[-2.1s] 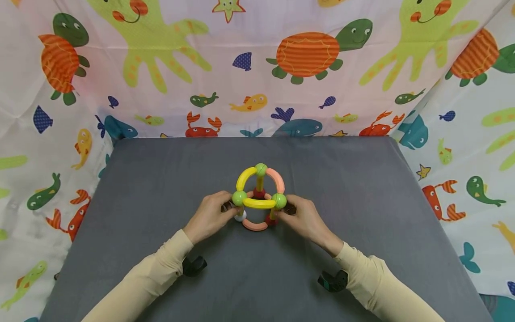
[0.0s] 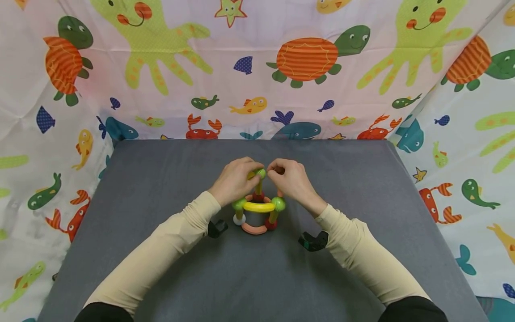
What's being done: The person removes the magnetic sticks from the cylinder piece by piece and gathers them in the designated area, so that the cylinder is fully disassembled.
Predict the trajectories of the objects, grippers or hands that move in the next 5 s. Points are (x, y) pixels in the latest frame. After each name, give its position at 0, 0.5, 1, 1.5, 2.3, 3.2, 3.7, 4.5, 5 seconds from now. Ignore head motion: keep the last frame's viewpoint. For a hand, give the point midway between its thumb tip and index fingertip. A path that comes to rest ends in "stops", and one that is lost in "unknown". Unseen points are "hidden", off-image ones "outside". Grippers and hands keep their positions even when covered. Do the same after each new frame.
magnetic stick cylinder frame: (258, 204) (258, 204) (258, 203) (258, 203) (256, 201) (264, 194) stops
pink curved magnetic stick: (279, 191) (282, 189) (281, 195) (281, 197) (280, 196) (268, 213) (264, 209) (261, 210) (333, 218)
yellow curved magnetic stick: (258, 207) (258, 208) (258, 207) (258, 208) (258, 207) (247, 186) (247, 182) stops
green magnetic ball: (278, 204) (278, 205) (278, 204) (278, 205) (278, 204) (257, 206) (254, 202) stops
yellow straight magnetic stick: (274, 216) (273, 216) (273, 217) (273, 217) (273, 215) (255, 216) (251, 211) hidden hidden
left hand: (265, 172) (265, 172) (265, 172) (265, 172) (239, 211) (252, 185) (240, 189) (259, 202) (259, 201)
right hand: (270, 172) (274, 181) (279, 191) (278, 194) (262, 182) (280, 197) (301, 195) (261, 209) (328, 204)

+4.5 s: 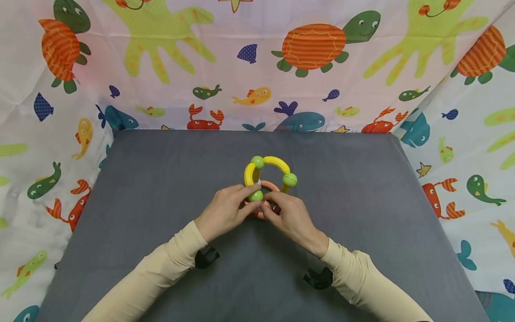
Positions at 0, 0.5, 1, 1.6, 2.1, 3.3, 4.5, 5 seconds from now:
magnetic stick cylinder frame: (266, 183) (265, 187) (265, 187) (268, 186) (266, 184) (265, 184) (255, 196) (253, 198)
pink curved magnetic stick: (265, 206) (336, 213) (348, 201) stops
yellow curved magnetic stick: (249, 174) (247, 175) (247, 175) (251, 177) (254, 184) (248, 181) (247, 195) (237, 202)
green magnetic ball: (256, 196) (254, 195) (254, 195) (257, 196) (261, 197) (258, 199) (264, 204) (253, 217)
yellow straight magnetic stick: hidden hidden hidden (255, 207) hidden hidden (258, 220) (256, 224)
left hand: (263, 197) (262, 196) (261, 195) (253, 184) (256, 187) (259, 174) (241, 187) (243, 191)
right hand: (264, 204) (331, 199) (343, 186) (266, 200) (258, 198) (256, 200) (262, 204) (256, 216)

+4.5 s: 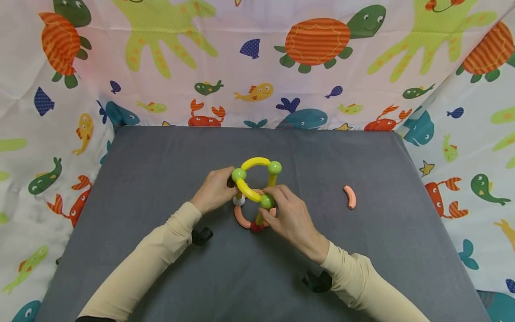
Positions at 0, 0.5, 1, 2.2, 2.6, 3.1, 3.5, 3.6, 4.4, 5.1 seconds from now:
magnetic stick cylinder frame: (257, 193) (255, 196) (255, 198) (255, 201) (256, 201) (264, 189) (266, 186) (266, 186) (265, 180) (265, 180)
yellow curved magnetic stick: (249, 192) (239, 200) (239, 200) (234, 203) (236, 204) (264, 201) (267, 200) (267, 200) (279, 196) hidden
green magnetic ball: (266, 201) (255, 215) (256, 214) (250, 220) (253, 220) (286, 200) (286, 197) (286, 197) (287, 193) (292, 191)
yellow straight magnetic stick: (260, 217) (258, 221) (256, 225) hidden hidden hidden (282, 206) hidden hidden hidden
left hand: (242, 184) (245, 188) (243, 188) (241, 202) (241, 203) (252, 206) (252, 195) (264, 199) (279, 195) (276, 202)
right hand: (264, 202) (257, 214) (282, 185) (272, 198) (273, 201) (273, 183) (293, 191) (288, 199) (279, 195) (288, 191)

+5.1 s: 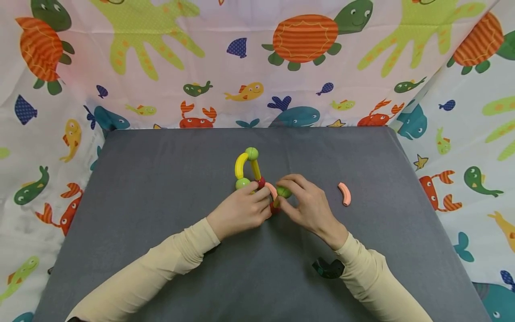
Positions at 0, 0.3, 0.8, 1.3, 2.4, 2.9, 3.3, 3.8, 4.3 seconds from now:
green magnetic ball: (284, 191) (282, 191) (283, 193) (282, 195) (284, 194) (281, 194) (273, 192) (265, 191) (266, 189)
right hand: (279, 192) (278, 191) (247, 152) (253, 162) (257, 161) (263, 157) (280, 193) (271, 193) (273, 190)

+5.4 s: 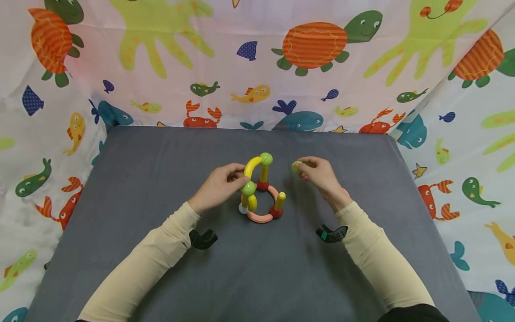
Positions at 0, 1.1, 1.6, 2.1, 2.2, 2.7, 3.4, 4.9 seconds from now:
yellow curved magnetic stick: (253, 203) (253, 202) (261, 205) (264, 204) (265, 203) (265, 202) (327, 201) (343, 199)
green magnetic ball: (296, 166) (233, 143) stops
yellow straight magnetic stick: (280, 201) (280, 201) (281, 189) (277, 184) (278, 182) (278, 183) (277, 184) (280, 178)
right hand: (295, 165) (277, 211) (280, 200) (285, 194) (274, 200) (263, 203) (323, 191) (259, 195)

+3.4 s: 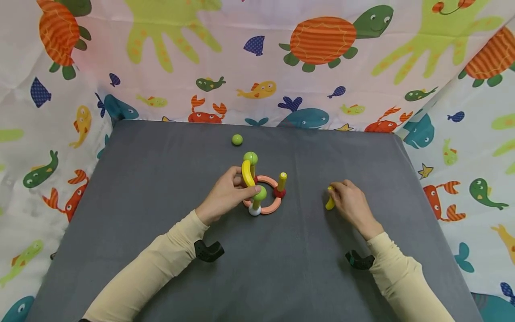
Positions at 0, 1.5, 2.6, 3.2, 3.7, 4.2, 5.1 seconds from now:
yellow curved magnetic stick: (331, 199) (349, 198) stops
left hand: (257, 182) (253, 173) (258, 162) (256, 161) (238, 174) (257, 205) (259, 209)
right hand: (327, 189) (263, 192) (259, 191) (259, 191) (300, 175) (279, 190) (281, 189)

